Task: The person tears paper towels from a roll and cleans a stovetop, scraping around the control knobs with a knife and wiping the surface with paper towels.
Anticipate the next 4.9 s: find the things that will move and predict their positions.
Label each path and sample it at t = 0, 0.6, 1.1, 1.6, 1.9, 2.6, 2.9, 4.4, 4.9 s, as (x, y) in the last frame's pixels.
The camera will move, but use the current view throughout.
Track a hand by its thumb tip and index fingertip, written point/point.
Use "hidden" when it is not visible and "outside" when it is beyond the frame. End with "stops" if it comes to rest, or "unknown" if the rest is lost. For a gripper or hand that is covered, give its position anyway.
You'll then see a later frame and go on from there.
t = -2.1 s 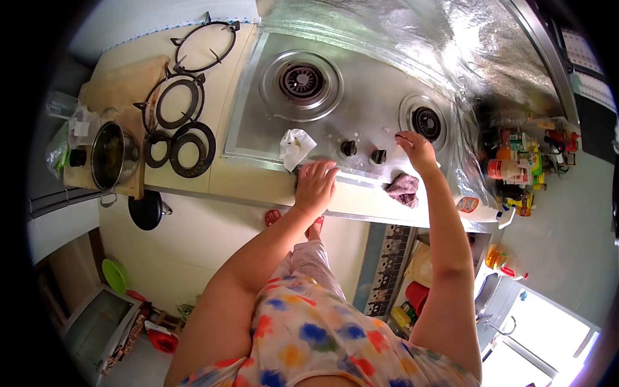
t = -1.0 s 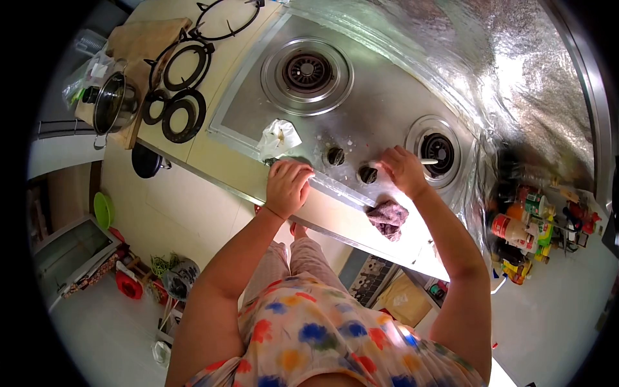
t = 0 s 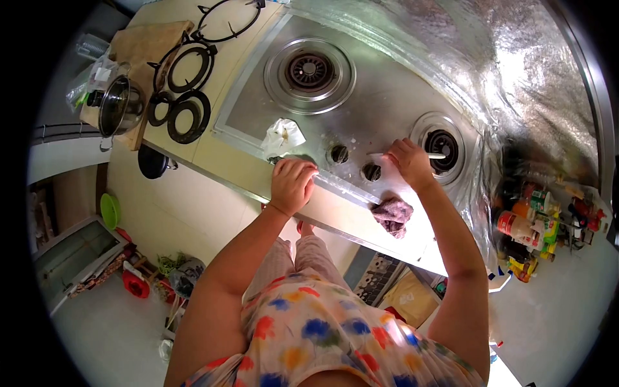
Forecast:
small knife with pale handle: (408, 157) (365, 198) (357, 196) (353, 188) (350, 188) (352, 188) (353, 187) stops
left hand: (311, 177)/(315, 172) (309, 180)/(314, 173) (280, 163)/(284, 149) (279, 164)/(282, 149) (279, 163)/(282, 148) (279, 164)/(282, 149) (279, 164)/(283, 150) (284, 164)/(290, 152) (286, 166)/(292, 153)
right hand: (388, 158)/(391, 154) (362, 201)/(367, 195) (352, 193)/(362, 190) (349, 189)/(355, 182) (347, 191)/(354, 187) (349, 190)/(356, 188) (350, 186)/(358, 184) (357, 182)/(359, 178) (354, 179)/(355, 176)

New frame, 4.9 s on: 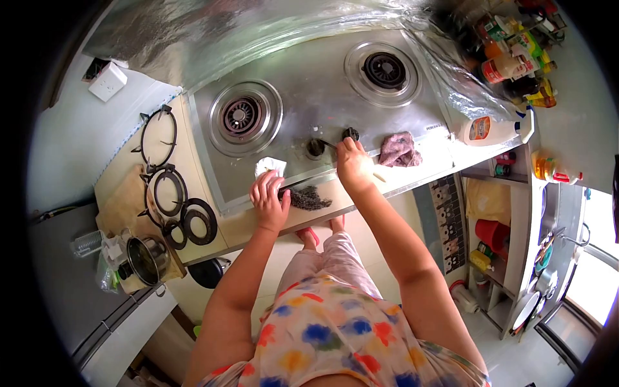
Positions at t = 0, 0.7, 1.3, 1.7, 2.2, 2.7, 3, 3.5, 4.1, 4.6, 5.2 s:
small knife with pale handle: (348, 157) (343, 162) (354, 156) (345, 163) (344, 160) (343, 149) (362, 110) (347, 115) (343, 107) (344, 114) (350, 114)
right hand: (340, 154)/(339, 151) (331, 152)/(331, 148) (350, 158)/(348, 151) (345, 162)/(343, 163) (341, 162)/(341, 157) (337, 148)/(336, 144) (349, 117)/(339, 113) (338, 129)/(334, 128) (334, 124)/(326, 125) (334, 128)/(327, 125) (342, 128)/(336, 128)

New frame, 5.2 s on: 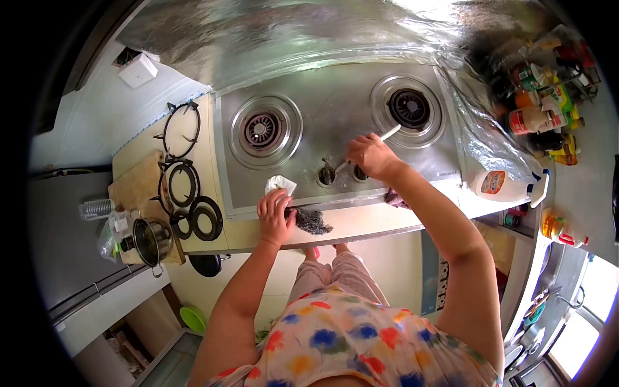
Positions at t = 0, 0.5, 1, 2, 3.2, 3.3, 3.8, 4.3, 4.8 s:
small knife with pale handle: (367, 149) (365, 149) (366, 148) (362, 144) (289, 204) (290, 203) (294, 207) (350, 201) (370, 196)
crumpled white paper towel: (280, 186) (280, 186) (280, 186) (280, 186) (280, 183) (276, 184) (283, 187) (311, 148) (309, 148)
left hand: (293, 211)/(289, 198) (293, 211)/(289, 198) (293, 211)/(290, 198) (292, 211)/(290, 198) (271, 190)/(271, 181) (260, 189)/(265, 178) (276, 188)/(273, 184) (307, 155)/(312, 149) (310, 151)/(306, 147)
right hand: (356, 162)/(350, 160) (353, 161)/(350, 161) (357, 161)/(351, 161) (350, 157)/(346, 158) (283, 202)/(287, 193) (283, 202)/(291, 194) (288, 205)/(298, 199) (346, 204)/(356, 201) (364, 194)/(373, 190)

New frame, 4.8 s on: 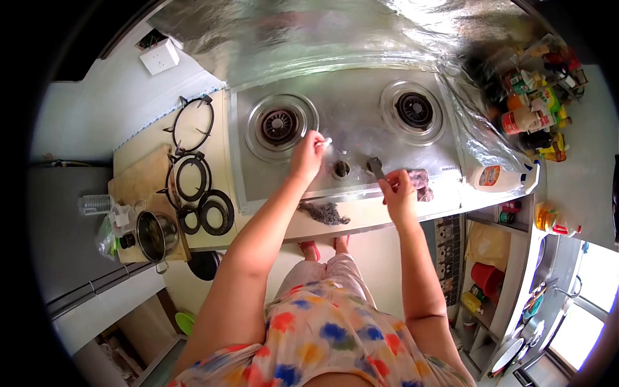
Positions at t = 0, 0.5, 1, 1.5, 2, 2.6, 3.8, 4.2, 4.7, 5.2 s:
small knife with pale handle: (385, 185) (360, 142) (362, 138) (356, 139) (354, 145) (353, 148) (354, 137) (346, 138) (355, 137) (350, 138)
crumpled white paper towel: (325, 143) (294, 178) stops
left hand: (326, 146)/(324, 142) (291, 180)/(281, 166) (299, 196)/(286, 180) stops
right hand: (380, 183)/(387, 180) (349, 147)/(342, 146) (355, 150)/(349, 151) (351, 154)/(343, 154) (349, 157)/(340, 157) (347, 160)/(339, 157) (349, 154)/(338, 155) (344, 151)/(335, 151) (350, 153)/(340, 153) (342, 150)/(335, 149)

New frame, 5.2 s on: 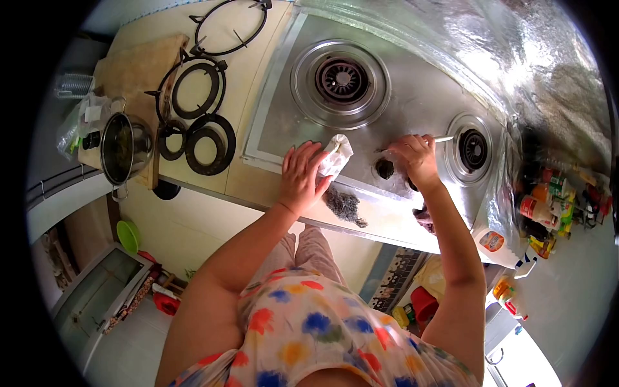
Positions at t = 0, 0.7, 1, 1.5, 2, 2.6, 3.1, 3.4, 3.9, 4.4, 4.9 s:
small knife with pale handle: (415, 145) (347, 199) (336, 202) (337, 218) (318, 230) (354, 212) (376, 204) (376, 201) (367, 189) (370, 195) (374, 196)
crumpled white paper towel: (336, 155) (328, 150) (330, 168) (334, 178) (322, 179) (317, 156) (319, 162) stops
left hand: (326, 176)/(326, 152) (315, 160)/(312, 143) (310, 163)/(322, 159) (315, 187)/(327, 171) (317, 180)/(314, 173) (313, 156)/(310, 147) (308, 169)/(315, 153) (308, 169)/(314, 156) stops
right hand: (399, 151)/(393, 146) (341, 178)/(342, 166) (331, 182)/(334, 176) (334, 191)/(338, 190) (318, 200)/(324, 199) (351, 215)/(359, 203) (369, 204)/(376, 194) (368, 201)/(376, 190) (365, 189)/(372, 177) (365, 196)/(375, 186) (369, 198)/(376, 184)

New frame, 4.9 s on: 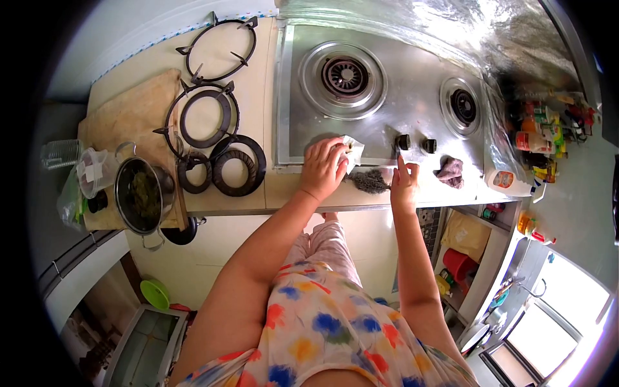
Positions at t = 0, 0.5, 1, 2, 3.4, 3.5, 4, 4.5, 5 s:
small knife with pale handle: (400, 168) (399, 167) (392, 162) (399, 169) (368, 197) (370, 204) (408, 199) (428, 199) (459, 170)
crumpled white paper towel: (352, 152) (351, 151) (351, 151) hidden (349, 151) (356, 152) (394, 157) (422, 166) (378, 144)
right hand: (396, 171)/(399, 157) (394, 171)/(398, 158) (391, 165)/(394, 151) (393, 172)/(398, 159) (365, 181)/(360, 170) (368, 182)/(362, 171) (399, 194)/(401, 178) (422, 197)/(424, 182) (458, 170)/(453, 166)

